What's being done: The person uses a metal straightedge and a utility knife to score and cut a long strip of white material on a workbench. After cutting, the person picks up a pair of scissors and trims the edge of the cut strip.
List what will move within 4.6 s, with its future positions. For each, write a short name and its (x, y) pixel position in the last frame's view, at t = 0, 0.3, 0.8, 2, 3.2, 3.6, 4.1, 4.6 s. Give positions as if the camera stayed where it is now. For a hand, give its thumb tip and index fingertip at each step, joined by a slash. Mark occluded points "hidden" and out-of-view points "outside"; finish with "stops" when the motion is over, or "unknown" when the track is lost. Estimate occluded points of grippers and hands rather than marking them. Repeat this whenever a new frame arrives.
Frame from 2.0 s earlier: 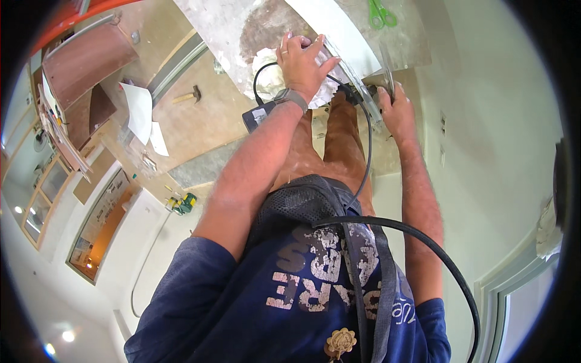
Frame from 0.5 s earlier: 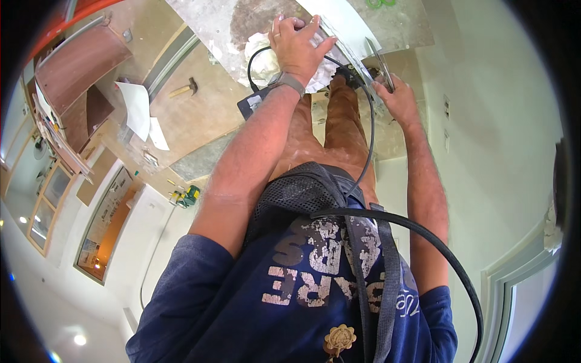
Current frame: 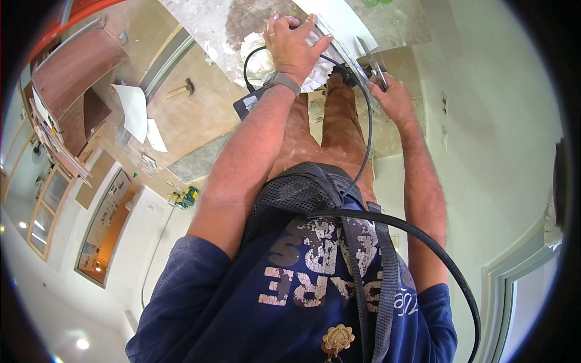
metal utility knife: (375, 67) (378, 65) (379, 65) (346, 34) (366, 59) (385, 103) (410, 62) (388, 80)
right hand: (369, 85)/(373, 85) (372, 83)/(376, 83) (374, 83)/(378, 83) (362, 50)/(358, 39) (377, 80)/(376, 70) (396, 117)/(395, 111) (402, 74)/(408, 77) (376, 94)/(381, 93)

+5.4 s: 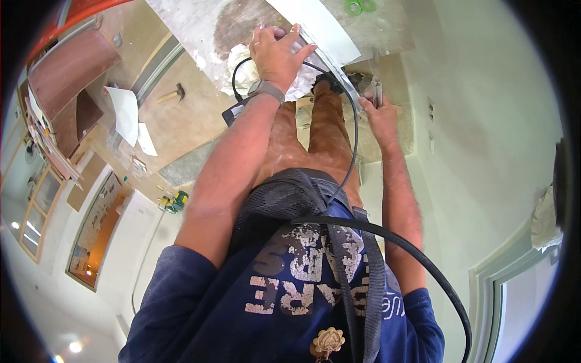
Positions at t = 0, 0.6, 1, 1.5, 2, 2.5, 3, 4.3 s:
metal utility knife: (377, 85) (382, 82) (382, 83) (382, 82) (383, 79) (353, 70) (352, 71) (330, 43)
right hand: (361, 99)/(366, 98) (364, 100)/(370, 98) (364, 99)/(370, 98) (365, 98)/(370, 97) (378, 88)/(379, 81) (352, 82)/(358, 75) (349, 81)/(355, 76) (346, 61)/(344, 51)

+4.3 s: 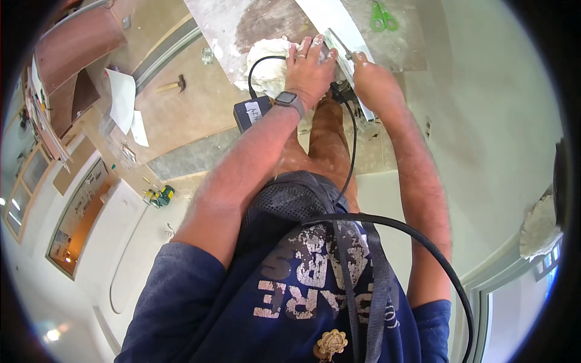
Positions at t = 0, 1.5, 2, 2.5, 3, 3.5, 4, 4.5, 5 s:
metal straightedge: (349, 76) (353, 79) (354, 79) (354, 80) (354, 81) (354, 81) (354, 82) (353, 82) (365, 105)
metal utility knife: (349, 54) (348, 45) (378, 70) (378, 83) (374, 82) (369, 69) (365, 65) (347, 47) (344, 46)
right hand: (361, 73)/(360, 63) (350, 57)/(356, 54) (383, 55)/(366, 66) (381, 64)/(366, 78) (372, 66)/(361, 75) (368, 64)/(361, 73) (362, 72)/(366, 76) (347, 57)/(356, 56) (342, 58)/(351, 56)

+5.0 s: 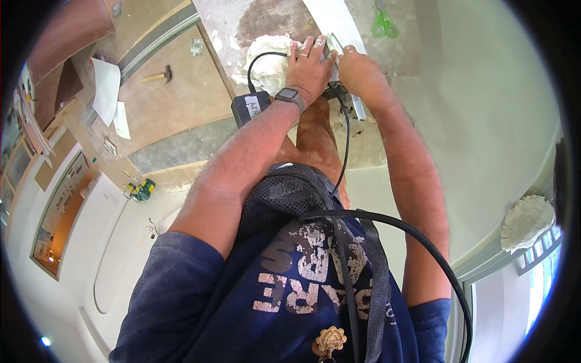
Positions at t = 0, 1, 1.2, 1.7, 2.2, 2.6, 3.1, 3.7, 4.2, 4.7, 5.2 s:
metal straightedge: (357, 104) (342, 73) (342, 74) (347, 81) (347, 81) (347, 82) (357, 107) (342, 74) (345, 84) (349, 78) (310, 43)
metal utility knife: (341, 47) (353, 80) (355, 83) (380, 99) (344, 52) (343, 51) (343, 53) (354, 87) (395, 127) outside outside
left hand: (328, 68)/(335, 55) (326, 68)/(334, 53) (326, 69)/(334, 53) (327, 67)/(334, 54) (327, 66)/(336, 54) (327, 68)/(336, 54) (326, 67)/(335, 54) (326, 65)/(333, 53) (328, 62)/(332, 55) (331, 58)/(338, 44) (297, 48)/(290, 44)
right hand: (338, 59)/(346, 57) (357, 94)/(361, 91) (358, 98)/(361, 100) (374, 112)/(377, 108) (346, 59)/(352, 61) (346, 61)/(352, 59) (347, 74)/(350, 67) (359, 99)/(360, 100) (389, 128)/(393, 128) (361, 23)/(369, 11) (387, 8)/(402, 1)

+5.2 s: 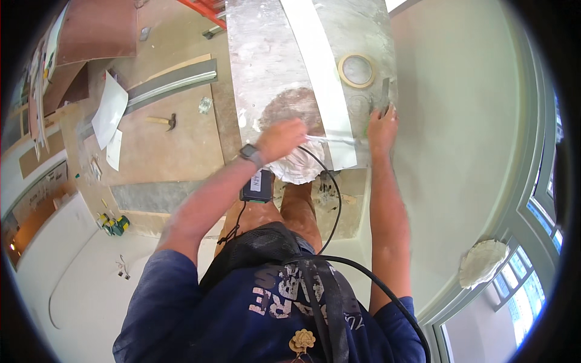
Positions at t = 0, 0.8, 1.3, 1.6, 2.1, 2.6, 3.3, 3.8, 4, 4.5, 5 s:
long white laminate strip: (320, 65) (313, 47) (342, 77) (358, 102) (351, 98) (360, 100) (353, 99) (367, 118) (379, 132) (484, 313) (510, 303)
metal straightedge: (318, 139) (274, 90) (265, 120) stops
left hand: (306, 140)/(301, 135) (261, 113)/(257, 116) (322, 149)/(329, 149) (324, 192)/(338, 178) (315, 203)/(332, 193) (325, 207)/(336, 195) (318, 217)/(328, 210) (321, 240)/(330, 226) (310, 265)/(327, 260) unknown
right hand: (377, 110)/(389, 103) (332, 143)/(349, 133) (355, 146)/(349, 135) (371, 172)/(354, 149) (366, 174)/(350, 149) (375, 168)/(359, 148) (376, 160)/(351, 140) (393, 179)/(373, 158) (403, 201)/(380, 179) unknown

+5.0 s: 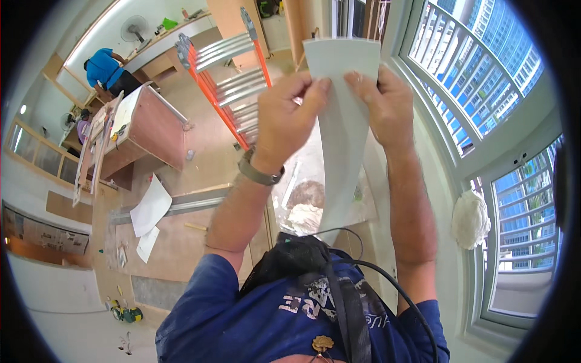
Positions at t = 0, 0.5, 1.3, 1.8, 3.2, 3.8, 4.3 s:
long white laminate strip: (345, 127) (299, 145) (277, 141) (299, 174) (311, 183) stops
green-handled scissors: (358, 192) (358, 192) (358, 192) (358, 192) (356, 199) (358, 209) (356, 241)
left hand: (323, 81)/(321, 83) (266, 162)/(279, 163) (262, 171)/(265, 165) (300, 210)/(302, 209) (315, 221)/(315, 223) (314, 218)/(316, 221) (317, 223)/(317, 225)
right hand: (348, 76)/(346, 68) (297, 183)/(286, 177) (352, 197)/(361, 194) (356, 194)/(360, 187) (363, 206)/(365, 202) (364, 215)/(365, 212) (357, 253)/(352, 250)

